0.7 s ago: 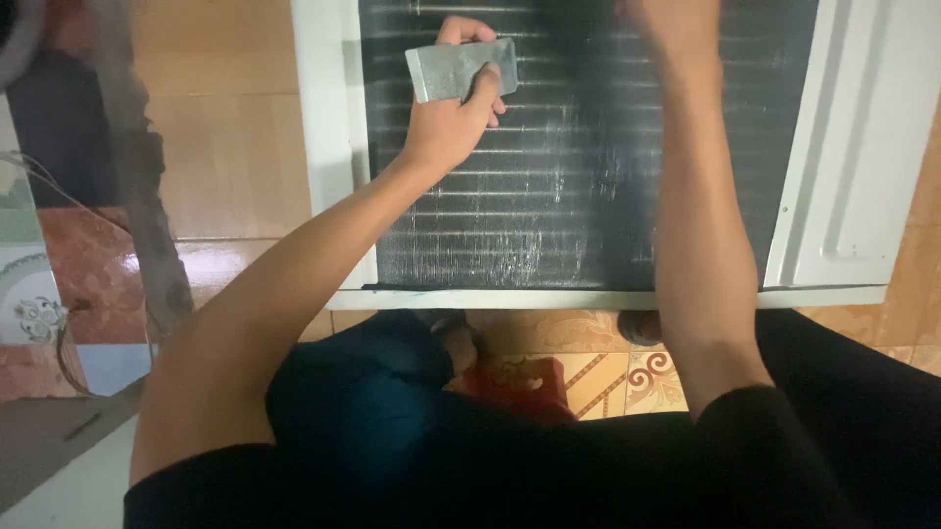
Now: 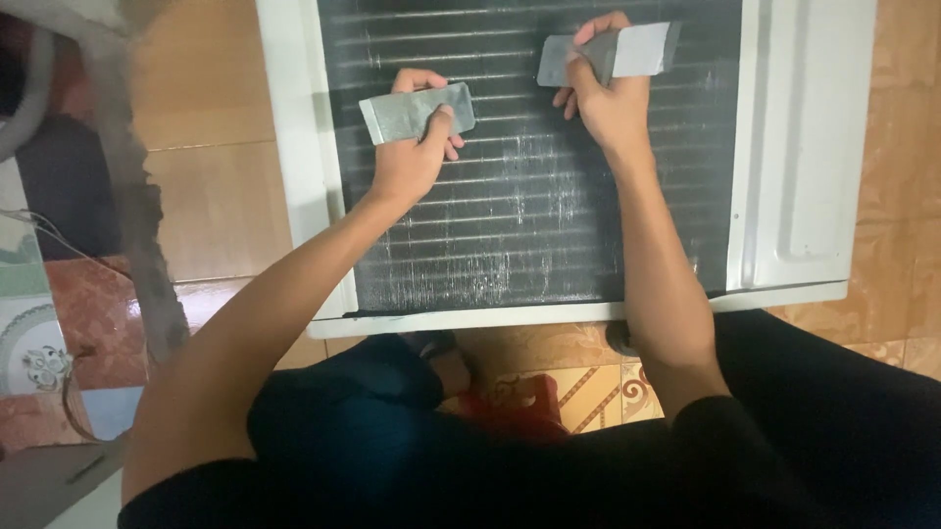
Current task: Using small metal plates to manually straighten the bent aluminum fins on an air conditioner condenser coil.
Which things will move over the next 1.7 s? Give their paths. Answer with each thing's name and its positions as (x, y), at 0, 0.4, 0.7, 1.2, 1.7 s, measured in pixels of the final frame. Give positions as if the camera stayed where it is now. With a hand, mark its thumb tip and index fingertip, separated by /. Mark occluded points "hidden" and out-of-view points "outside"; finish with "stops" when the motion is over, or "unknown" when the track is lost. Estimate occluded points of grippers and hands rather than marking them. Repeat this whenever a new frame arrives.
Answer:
bent shiny metal plate: (607, 54) (600, 58) (601, 58) (598, 55) (582, 48)
right hand: (576, 63)/(584, 38) (574, 69)/(575, 41) (571, 63)/(575, 39) (570, 60)/(574, 38) (556, 53)/(553, 37)

